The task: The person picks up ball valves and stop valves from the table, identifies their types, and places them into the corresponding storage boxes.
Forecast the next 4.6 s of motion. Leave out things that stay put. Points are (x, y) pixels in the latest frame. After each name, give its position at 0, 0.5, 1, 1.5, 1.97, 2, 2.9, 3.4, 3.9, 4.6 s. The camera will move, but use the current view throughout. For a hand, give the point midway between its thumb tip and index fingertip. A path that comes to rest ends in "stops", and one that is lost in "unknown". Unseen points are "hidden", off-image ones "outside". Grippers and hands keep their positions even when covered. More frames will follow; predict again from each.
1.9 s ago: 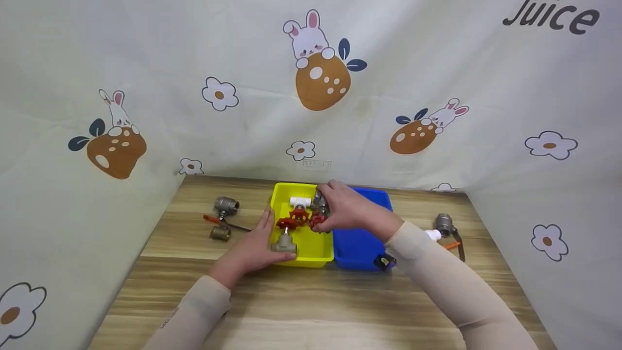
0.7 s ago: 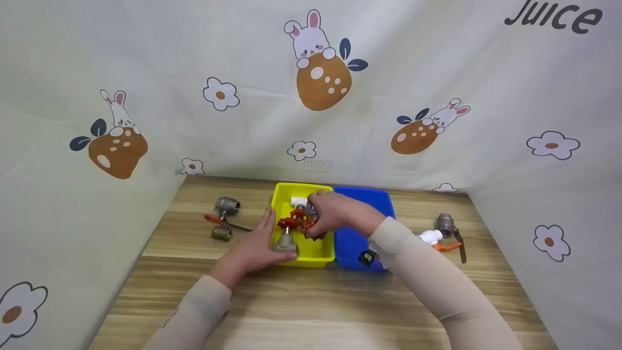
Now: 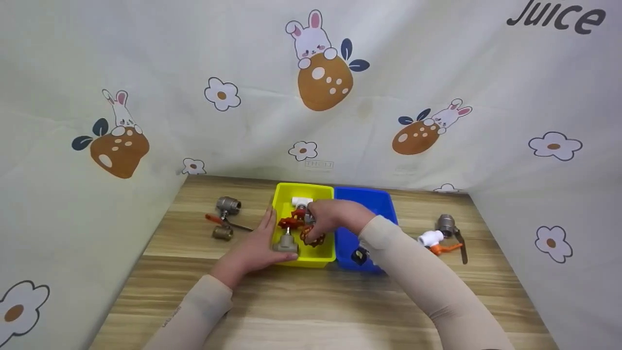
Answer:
silver stop valve with red handwheel: (311, 225) (309, 228) (308, 229) (307, 231) (306, 233) (306, 233) (308, 238) (308, 238) (308, 238) (313, 238)
right hand: (304, 233) (303, 236) (305, 239) (304, 241) (306, 245) (306, 245) (308, 248) (309, 248) (307, 248) (325, 214)

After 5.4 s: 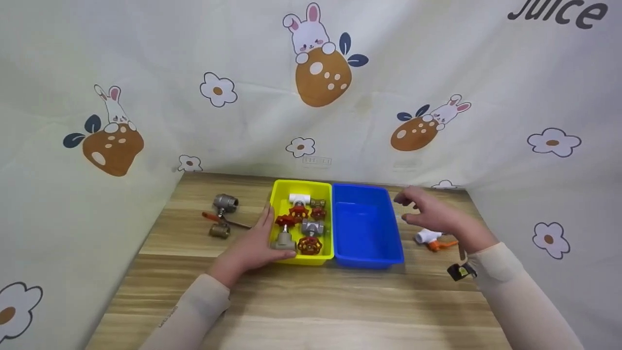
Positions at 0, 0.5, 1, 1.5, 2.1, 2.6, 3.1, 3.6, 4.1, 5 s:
right hand: (393, 213) (417, 226) (427, 236) (428, 240) (426, 243) (426, 242) (426, 242) (423, 243) (419, 245) (416, 243)

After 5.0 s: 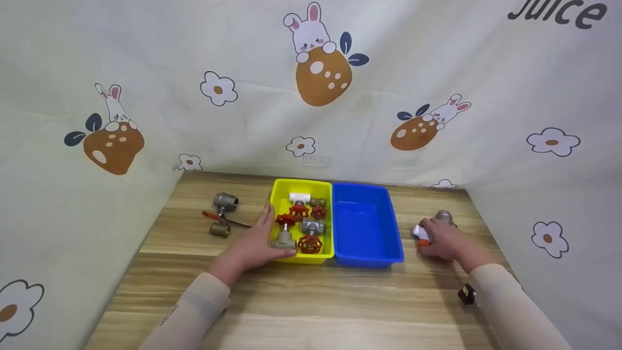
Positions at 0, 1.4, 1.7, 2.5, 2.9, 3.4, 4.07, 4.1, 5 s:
white plastic ball valve with orange handle: (423, 234) (420, 223) (420, 219) (418, 212) (413, 208) (411, 206) (400, 201) (400, 202) (380, 195)
right hand: (416, 243) (412, 226) (411, 222) (408, 214) (403, 211) (403, 208) (393, 204) (392, 203) (373, 197)

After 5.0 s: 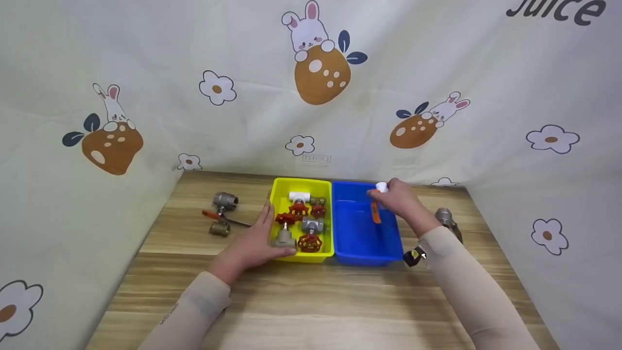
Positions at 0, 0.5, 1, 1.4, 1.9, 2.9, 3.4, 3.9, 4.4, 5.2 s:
white plastic ball valve with orange handle: (380, 193) (366, 195) (354, 194) (351, 196) (347, 197) (348, 203) stops
right hand: (373, 195) (359, 196) (345, 197) (341, 199) (339, 201) (339, 206) (341, 208) (343, 203) (363, 184) (413, 181)

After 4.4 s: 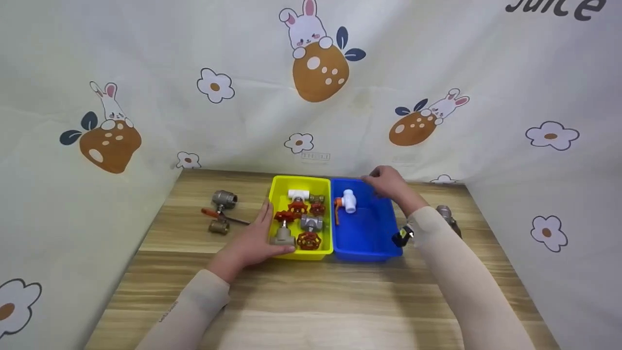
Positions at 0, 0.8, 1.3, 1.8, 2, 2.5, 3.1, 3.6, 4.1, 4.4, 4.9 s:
right hand: (362, 181) (412, 178) (429, 182) (438, 188) (441, 193) (445, 206) (444, 215) stops

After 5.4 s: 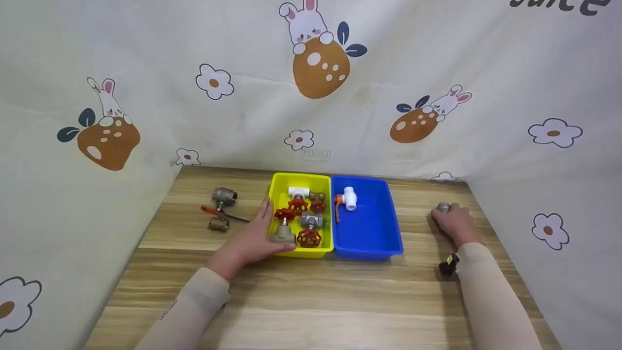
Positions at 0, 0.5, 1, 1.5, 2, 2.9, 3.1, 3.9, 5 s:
metal ball valve with long dark lever: (444, 211) (443, 211) (440, 208) (435, 201) (426, 192) (403, 184) (398, 182) (381, 180) (368, 187)
right hand: (442, 213) (437, 215) (431, 213) (425, 206) (414, 196) (393, 188) (388, 186) (371, 185) (359, 192)

